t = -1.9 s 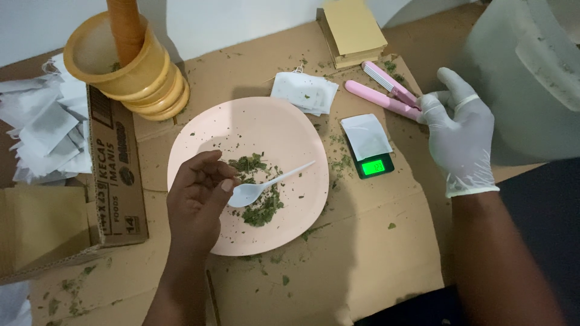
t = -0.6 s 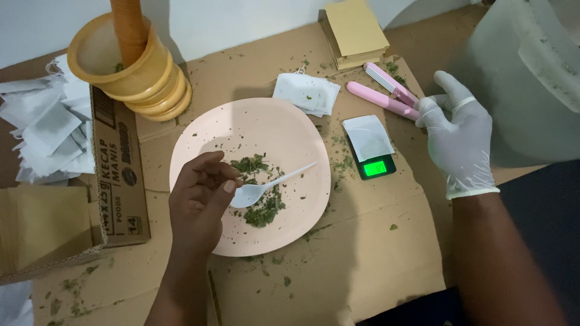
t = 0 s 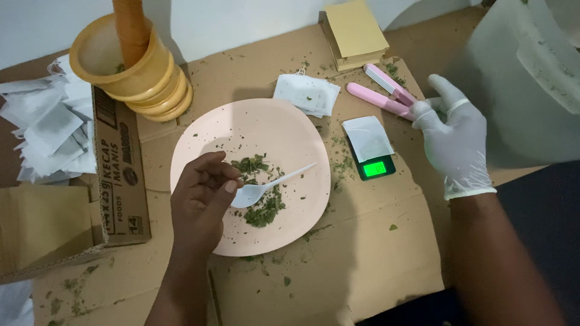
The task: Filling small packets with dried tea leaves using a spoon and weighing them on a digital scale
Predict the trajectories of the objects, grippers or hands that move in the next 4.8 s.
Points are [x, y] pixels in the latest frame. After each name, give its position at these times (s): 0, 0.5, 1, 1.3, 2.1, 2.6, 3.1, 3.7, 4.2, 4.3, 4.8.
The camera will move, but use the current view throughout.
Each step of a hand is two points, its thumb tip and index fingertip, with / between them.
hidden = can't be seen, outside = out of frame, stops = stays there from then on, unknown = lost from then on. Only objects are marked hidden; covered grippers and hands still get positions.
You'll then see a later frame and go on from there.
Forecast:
white tea bag: [368, 139] [368, 139] [367, 136] [369, 133] [255, 176] [201, 161] [202, 169] [232, 203] [241, 206] [239, 206] [211, 180]
white plastic spoon: [266, 187] [266, 187] [266, 187] [266, 187] [263, 187] [262, 187] [274, 170] [285, 168] [281, 183] [280, 185] [277, 178]
left hand: [233, 183]/[225, 158] [233, 184]/[224, 157] [232, 184]/[223, 156] [231, 184]/[225, 157] [262, 192]/[246, 157] [203, 169]/[197, 163] [199, 171]/[195, 163] [229, 205]/[214, 209] [237, 207]/[226, 213] [232, 205]/[219, 212] [203, 182]/[198, 189]
right hand: [420, 103]/[431, 77] [381, 128]/[382, 103] [380, 127]/[381, 101] [387, 121]/[392, 88] [278, 176]/[279, 142] [281, 190]/[276, 176] [297, 168]/[297, 164] [321, 181]/[304, 170] [319, 176]/[307, 188] [301, 178]/[300, 184] [300, 173]/[296, 169]

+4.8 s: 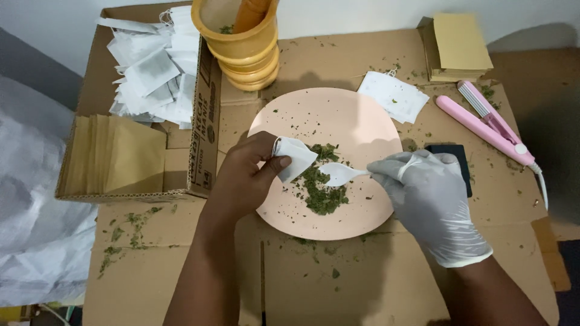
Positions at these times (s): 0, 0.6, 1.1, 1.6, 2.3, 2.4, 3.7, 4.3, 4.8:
white tea bag: [295, 158] [293, 155] [306, 194] [297, 171] [296, 172] [295, 171] [308, 181] [317, 182] [321, 173]
white plastic spoon: [354, 173] [353, 175] [349, 180] [356, 175] [356, 175] [356, 175] [358, 166] [357, 167] [356, 160]
left hand: [285, 158]/[278, 164] [283, 157]/[276, 160] [301, 192]/[284, 198] [287, 169]/[280, 176] [284, 169]/[287, 168] [285, 168]/[286, 167] [297, 179]/[289, 182] [307, 177]/[300, 181] [309, 164]/[324, 161]
right hand: [376, 174]/[371, 169] [377, 176]/[371, 171] [372, 178]/[370, 187] [377, 179]/[372, 173] [379, 178]/[372, 172] [379, 178]/[373, 172] [384, 170]/[376, 164] [379, 172]/[374, 168] [392, 162]/[370, 162]

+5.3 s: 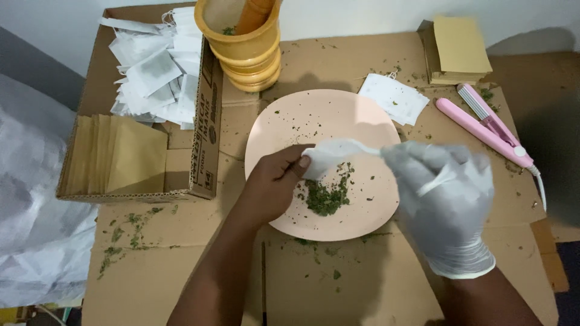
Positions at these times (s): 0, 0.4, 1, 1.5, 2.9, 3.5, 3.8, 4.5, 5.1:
white tea bag: [322, 162] [283, 134] [317, 155] [332, 162] [341, 163] [334, 166] [324, 159] [318, 157] [319, 156]
white plastic spoon: [364, 149] [348, 166] [336, 176] hidden hidden hidden [352, 175] stops
left hand: [306, 157]/[321, 149] [260, 131]/[279, 118] [306, 152]/[314, 145] [339, 171]/[335, 157] [314, 173]/[312, 165] [322, 167]/[308, 139] [314, 165]/[298, 135] stops
right hand: [399, 155]/[386, 150] [369, 170]/[368, 166] [343, 178]/[350, 147] [345, 173]/[347, 159] [350, 172]/[348, 164] [345, 173]/[340, 167] [414, 154]/[406, 136] [459, 163]/[449, 139] [465, 163]/[452, 136]

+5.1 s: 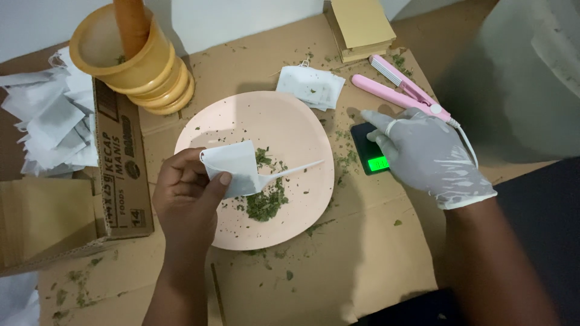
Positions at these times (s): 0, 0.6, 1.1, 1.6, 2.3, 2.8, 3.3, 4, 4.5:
white tea bag: [232, 168] [234, 169] [231, 169] [232, 170] [238, 172] [251, 176] [254, 175] [351, 117] [379, 126]
left hand: [228, 176]/[204, 156] [226, 175]/[201, 152] [226, 177]/[202, 156] [226, 177]/[202, 156] [232, 180]/[209, 159] [241, 181]/[216, 158] [248, 183]/[221, 158] [212, 177]/[176, 144] [217, 178]/[176, 143]
right hand: [381, 135]/[367, 112] [379, 136]/[365, 117] [414, 147]/[397, 122] [404, 155]/[384, 134] [377, 145]/[369, 116] [280, 198]/[282, 151] [277, 189]/[272, 151] [364, 134]/[361, 77] [397, 139]/[387, 100]

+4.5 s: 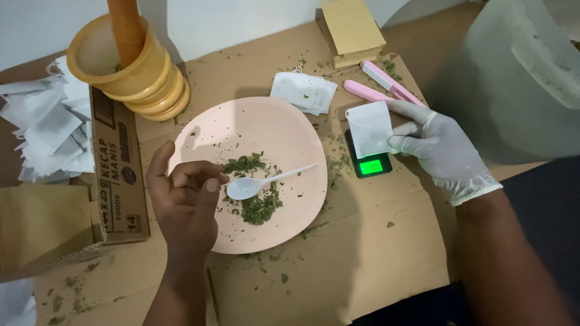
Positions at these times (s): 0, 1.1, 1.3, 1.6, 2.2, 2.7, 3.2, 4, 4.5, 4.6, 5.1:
left hand: [212, 181]/[172, 148] [213, 176]/[180, 147] [215, 176]/[183, 148] [216, 177]/[184, 148] [217, 177]/[185, 148] [216, 177]/[187, 149] [217, 177]/[187, 149] [217, 178]/[184, 147] [218, 178]/[185, 147] [217, 178]/[184, 147] [219, 177]/[192, 147]
right hand: [387, 142]/[378, 104] [418, 123]/[408, 100] [416, 124]/[406, 101] [414, 124]/[406, 101] [414, 125]/[406, 102] [411, 125]/[407, 102] [410, 126]/[406, 103] [382, 119]/[383, 102] [377, 120]/[377, 102] [378, 120]/[377, 102] [377, 111]/[378, 80]

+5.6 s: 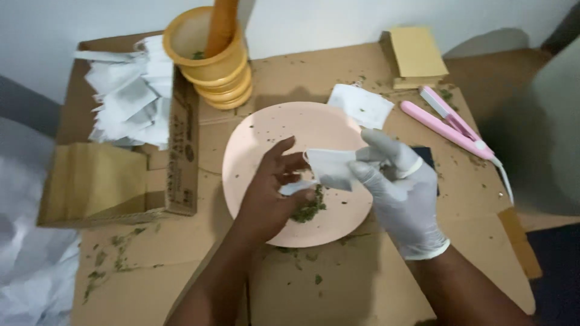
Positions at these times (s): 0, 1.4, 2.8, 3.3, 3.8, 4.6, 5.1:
white tea bag: [332, 168] [285, 163] [298, 165] [301, 166] [309, 173] stops
white plastic spoon: [313, 183] [356, 142] [344, 159] [341, 163] [335, 170] stops
left hand: [315, 193]/[293, 141] [276, 167]/[276, 154] [283, 175]/[273, 147] [283, 173]/[274, 147] [288, 177]/[284, 157] [287, 175]/[283, 157] [286, 172]/[283, 155]
right hand: [354, 165]/[367, 134] [377, 146]/[372, 140] [367, 165]/[356, 155] [363, 169]/[352, 161] [352, 173]/[343, 165] [350, 173]/[344, 163] [346, 174]/[338, 166]

